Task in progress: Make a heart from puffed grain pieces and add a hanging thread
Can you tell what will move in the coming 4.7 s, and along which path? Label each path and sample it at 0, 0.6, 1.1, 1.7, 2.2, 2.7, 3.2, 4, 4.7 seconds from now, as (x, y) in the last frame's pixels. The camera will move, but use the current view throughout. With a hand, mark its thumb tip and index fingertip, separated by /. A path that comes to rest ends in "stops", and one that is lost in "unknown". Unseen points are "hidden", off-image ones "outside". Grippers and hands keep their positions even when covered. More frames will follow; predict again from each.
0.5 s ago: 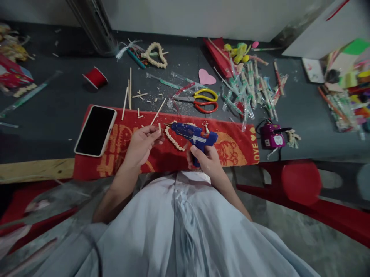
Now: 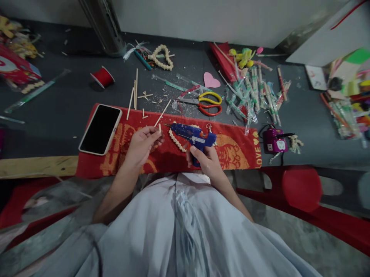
short wooden stick piece: (160, 129) (152, 124) (147, 120) stops
tiny beige piece: hidden hidden hidden (155, 124) (158, 125) (160, 126) stops
left hand: (165, 133)/(156, 134) (149, 107)/(150, 109) (152, 102)/(154, 104) (155, 126)/(157, 122) (160, 127)/(156, 126) (163, 122)/(157, 123) (166, 125)/(155, 123) (167, 127)/(155, 126) (165, 126)/(153, 125)
right hand: (186, 146)/(191, 155) (187, 143)/(191, 154) (189, 142)/(194, 153) (190, 142)/(193, 155) (194, 145)/(194, 156) (194, 146)/(195, 161) (192, 146)/(192, 164) stops

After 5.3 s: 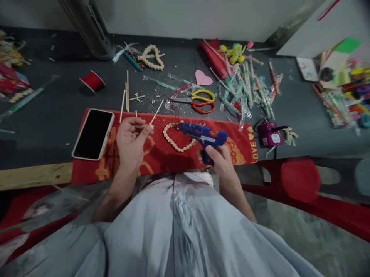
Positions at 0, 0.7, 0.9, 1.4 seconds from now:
blue hot glue gun: (205, 136) (218, 129) hidden hidden
tiny beige piece: (151, 127) (161, 124) (157, 124) (144, 126)
left hand: (154, 123)/(142, 123) (163, 121)/(152, 121) (160, 123)/(149, 122) (146, 126)/(136, 126)
right hand: (200, 144)/(202, 155) (222, 133)/(223, 129) (202, 116)/(202, 118) (160, 93)/(158, 96)

